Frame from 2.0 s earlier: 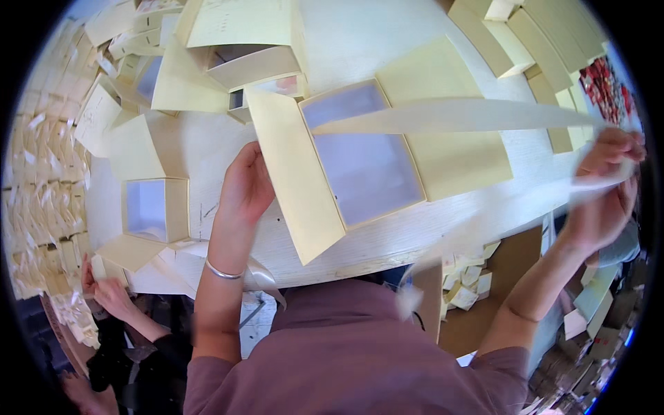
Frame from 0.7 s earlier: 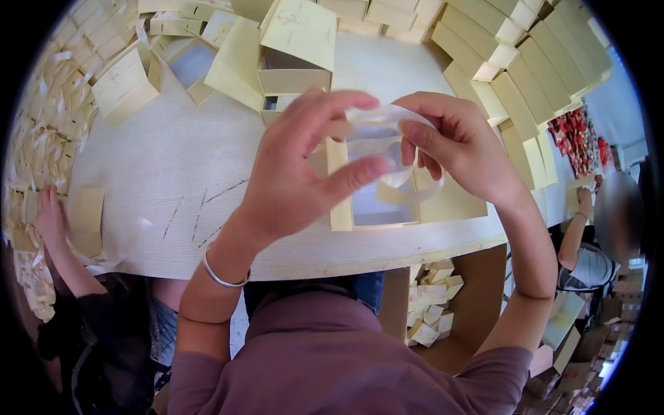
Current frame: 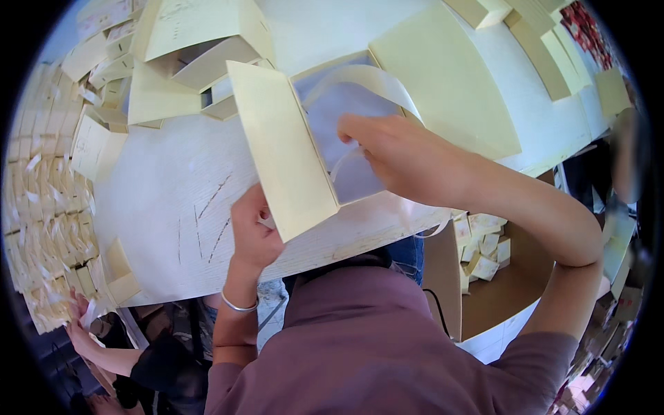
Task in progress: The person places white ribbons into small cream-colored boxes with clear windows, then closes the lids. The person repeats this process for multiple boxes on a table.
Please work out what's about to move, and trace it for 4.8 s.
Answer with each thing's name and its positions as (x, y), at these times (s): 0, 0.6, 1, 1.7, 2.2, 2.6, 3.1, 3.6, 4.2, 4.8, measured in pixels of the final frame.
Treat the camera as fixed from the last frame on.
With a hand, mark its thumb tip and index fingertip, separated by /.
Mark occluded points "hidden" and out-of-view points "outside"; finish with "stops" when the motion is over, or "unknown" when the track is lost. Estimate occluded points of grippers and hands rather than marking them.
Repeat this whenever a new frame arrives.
cream gift box with flaps: (348, 130) (342, 128) (339, 128) (340, 143) (251, 250) (136, 214) (141, 211) stops
white satin ribbon: (384, 85) (373, 86) (366, 84) (254, 212) (258, 278) (163, 259) stops
cream gift box with flaps: hidden hidden hidden hidden hidden hidden outside hidden (297, 176) (303, 218)
left hand: (290, 198)/(290, 189) (310, 208)/(304, 186) (303, 213)/(295, 186) (142, 241)/(144, 234) (217, 315)/(217, 307) (224, 311)/(217, 305) (257, 242)/(255, 241) (250, 239)/(251, 241) (268, 232)/(252, 214) (327, 159)/(302, 126)
right hand: (373, 151)/(361, 147) (360, 168)/(373, 174) (368, 176)/(359, 177) (360, 229)/(369, 164) (294, 291)/(279, 281) (178, 246)/(148, 235) outside unknown

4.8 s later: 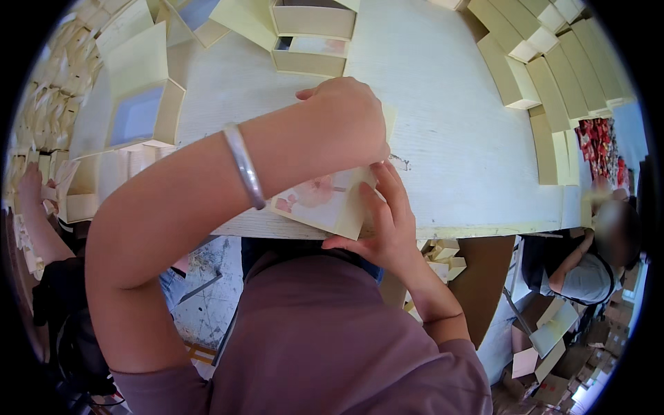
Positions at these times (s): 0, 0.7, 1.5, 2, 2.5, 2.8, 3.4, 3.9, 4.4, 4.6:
cream gift box with flaps: (332, 182) (372, 147) (375, 142) (378, 139) (380, 151) (375, 149) (377, 152) (383, 152) (386, 148) (375, 152)
white satin ribbon: hidden (372, 148) (368, 169) (492, 119) (406, 83) (400, 66) (396, 84) (397, 78) (395, 77) (389, 81)
left hand: (365, 145)/(351, 110) (278, 131)/(290, 87) (297, 110)/(293, 74) (301, 107)/(300, 74) (268, 126)/(285, 120) (261, 126)/(274, 118) (254, 124)/(270, 117) (250, 121)/(275, 119) (242, 119)/(271, 111) (288, 141)/(293, 124)
right hand: (328, 243)/(366, 184) (473, 186)/(456, 167) (346, 134)/(363, 136) unknown

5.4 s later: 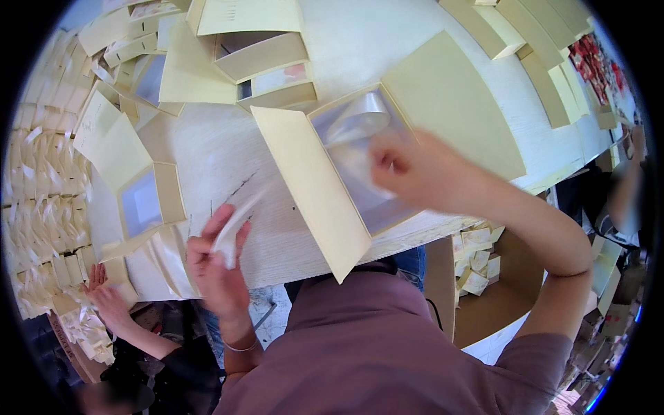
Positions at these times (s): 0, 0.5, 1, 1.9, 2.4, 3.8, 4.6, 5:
cream gift box with flaps: (365, 161) (365, 161) (365, 161) (349, 166) (147, 211) stops
white satin ribbon: (351, 130) (465, 86) (356, 141) (344, 133) (239, 233) (154, 260) stops
cream gift box with flaps: hidden hidden hidden hidden hidden outside outside (393, 155)
left hand: (217, 251)/(216, 248) (178, 218)/(180, 219) (319, 239)/(316, 225) (323, 239)/(320, 218) (137, 275)/(137, 270) (293, 217)/(292, 214) (279, 226)/(276, 221) (374, 208)/(375, 143)

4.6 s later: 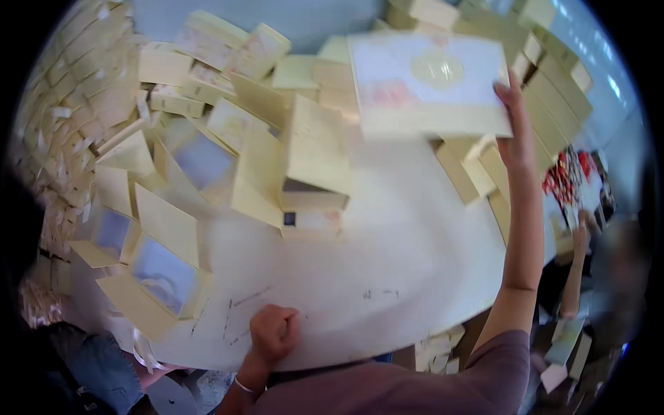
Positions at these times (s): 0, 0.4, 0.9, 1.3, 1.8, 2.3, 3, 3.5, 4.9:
cream gift box with flaps: (431, 86) (394, 290) (384, 306) (374, 313) (386, 304) (389, 305) (389, 305) (389, 305) (389, 298)
white satin ribbon: hidden hidden hidden hidden (385, 308) (412, 309) (500, 383) (404, 333) (437, 311)
left hand: (294, 323)/(295, 319) (377, 324)/(390, 283) (371, 292)/(374, 258) (316, 292)/(311, 274) (331, 304)/(328, 283) (385, 328)/(390, 289) (389, 381)/(380, 376) (317, 322)/(317, 308) (302, 259)/(315, 259)
right hand: (497, 83)/(493, 56) (422, 265)/(419, 245) (400, 268)/(415, 239) (394, 259)/(390, 237) (410, 285)/(402, 273) (415, 305)/(413, 304) (560, 328)/(554, 328) (383, 287)/(382, 291) unknown

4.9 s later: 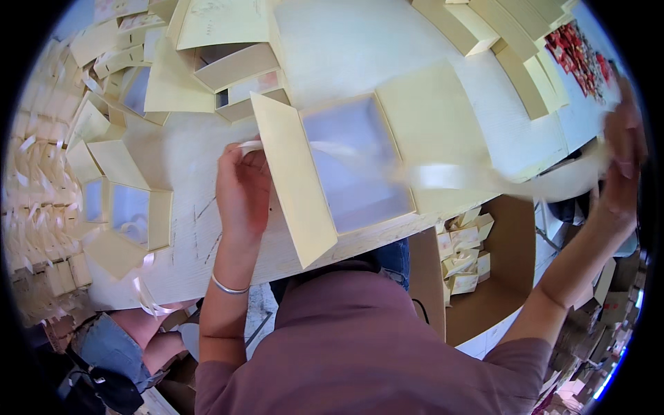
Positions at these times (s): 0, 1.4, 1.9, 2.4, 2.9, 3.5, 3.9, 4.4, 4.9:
cream gift box with flaps: (356, 164) (352, 165) (349, 165) (348, 163) (350, 164) (349, 163) (339, 149) (295, 217) (160, 220)
white satin ribbon: (436, 176) (352, 124) (351, 126) (350, 126) (351, 126) (349, 127) (329, 166) (243, 291) (206, 260)
left hand: (237, 148)/(253, 143) (322, 225)/(314, 197) (322, 232)/(311, 199) (323, 237)/(313, 203) (330, 238)/(326, 210) (332, 235)/(326, 204) (230, 198)/(236, 180) (194, 316)/(197, 315) (240, 296)/(243, 295)

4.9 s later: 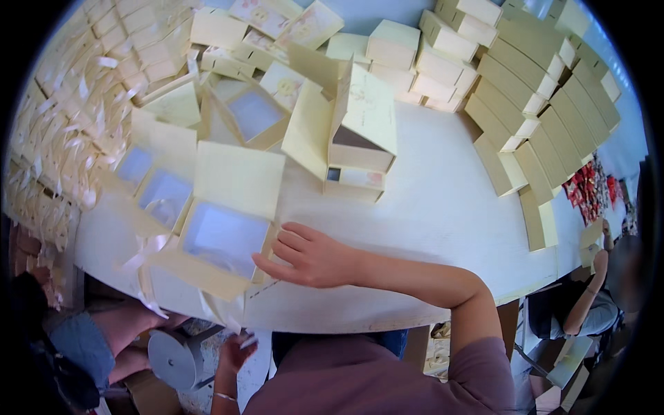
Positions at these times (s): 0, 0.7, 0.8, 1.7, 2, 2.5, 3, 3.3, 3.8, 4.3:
cream gift box with flaps: (392, 45) (390, 42) (390, 42) (438, 251) (420, 256) (396, 270) (410, 266) stops
left hand: (238, 335)/(241, 335) (292, 315)/(288, 321) (293, 314)/(288, 320) (406, 297)/(414, 250) (410, 275)/(420, 226) (356, 241)/(354, 232) (356, 252)/(356, 243) (356, 246)/(347, 220) (388, 237)/(388, 178) (397, 254)/(404, 228)
right hand: (285, 266)/(279, 252) (401, 72)/(392, 42) (404, 73)/(395, 43) (481, 216)/(467, 221) (453, 222)/(443, 207) (388, 231)/(401, 212) (461, 235)/(461, 218) (411, 276)/(424, 263) (405, 258)/(393, 244) (402, 253)/(400, 251)

